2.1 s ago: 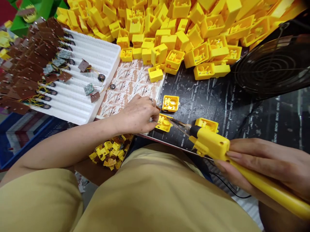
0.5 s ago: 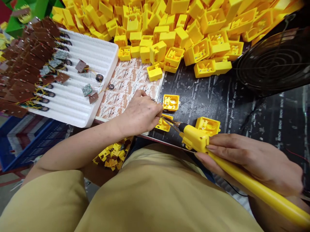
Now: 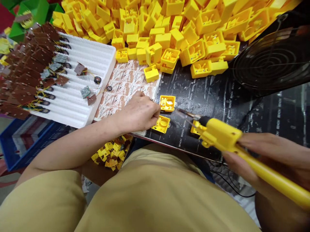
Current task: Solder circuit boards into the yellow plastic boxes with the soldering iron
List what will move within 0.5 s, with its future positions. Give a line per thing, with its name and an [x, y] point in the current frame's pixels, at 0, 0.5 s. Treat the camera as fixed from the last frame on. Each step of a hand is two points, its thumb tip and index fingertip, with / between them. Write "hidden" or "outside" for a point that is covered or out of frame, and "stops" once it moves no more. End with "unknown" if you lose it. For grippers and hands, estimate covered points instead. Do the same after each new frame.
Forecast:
yellow soldering iron: [218, 125] [250, 108]
left hand: [152, 116]/[151, 120] [156, 123]/[157, 121]

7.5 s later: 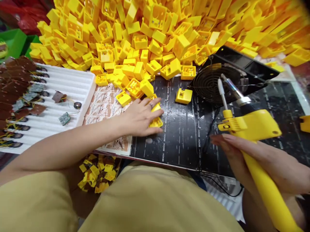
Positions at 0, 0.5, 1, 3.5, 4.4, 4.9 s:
yellow soldering iron: hidden [160, 127] [193, 125] [162, 128] [172, 139] [172, 148]
open yellow plastic box: [156, 121] [134, 128] [139, 146] [136, 142] stops
open yellow plastic box: [155, 106] [144, 117] stops
left hand: [161, 130]/[161, 113] [131, 127]/[137, 120] [145, 146]/[144, 129] [72, 118]/[67, 117] [119, 136]/[123, 136] [125, 140]/[127, 140]

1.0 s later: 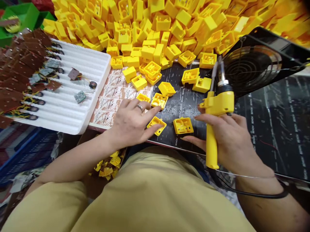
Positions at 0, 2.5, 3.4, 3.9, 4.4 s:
yellow soldering iron: [218, 105] [183, 109] [197, 115] [196, 126] [195, 135]
open yellow plastic box: hidden [172, 127] [174, 125] [181, 126] [181, 126]
left hand: [163, 126]/[162, 110] [87, 96]/[81, 97] [134, 117]/[138, 118] [139, 122]/[140, 123] [142, 119]/[142, 121]
right hand: [184, 134]/[192, 119] [166, 131]/[164, 114] [177, 131]/[180, 131] unknown

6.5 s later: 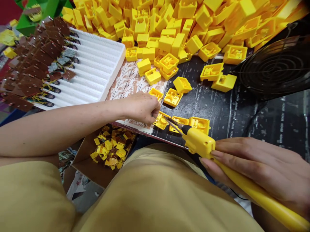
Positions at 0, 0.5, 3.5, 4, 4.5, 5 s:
yellow soldering iron: [200, 143] [195, 146] [214, 136] [209, 125] [204, 115] [200, 106]
wired circuit board with buzzer: hidden hidden hidden [142, 112] [146, 104] [150, 105]
open yellow plastic box: [162, 121] [162, 121] [162, 121] [162, 121] [162, 121] [156, 116]
open yellow plastic box: [179, 124] [179, 124] [179, 124] [179, 124] [179, 124] [173, 122]
left hand: [151, 119]/[151, 120] [151, 120]/[152, 120] [153, 115]/[154, 116] [138, 95]/[139, 95] [132, 89]/[132, 85] [142, 123]/[153, 119]
right hand: [205, 157]/[210, 157] [198, 158]/[208, 160] [209, 148]/[213, 151] unknown

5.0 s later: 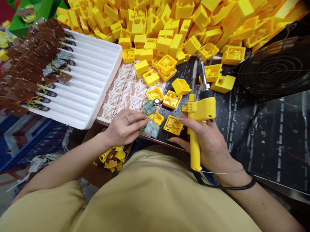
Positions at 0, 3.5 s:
yellow soldering iron: [201, 110] [229, 159]
left hand: [142, 127]/[153, 122] [170, 120]/[162, 125]
right hand: [174, 135]/[180, 120] [233, 184]/[243, 177]

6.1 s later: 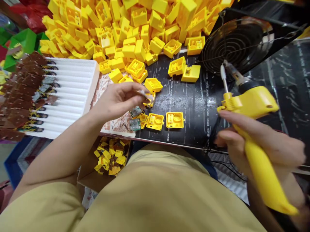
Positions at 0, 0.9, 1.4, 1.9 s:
yellow soldering iron: hidden [191, 109] [203, 123] [195, 146]
wired circuit board with buzzer: [136, 111] [128, 106] [129, 105] [127, 107]
open yellow plastic box: [155, 121] [155, 121] [141, 126] hidden
left hand: [146, 95]/[150, 96] [127, 116]/[131, 116] [142, 119]/[142, 121] [149, 122]/[147, 124]

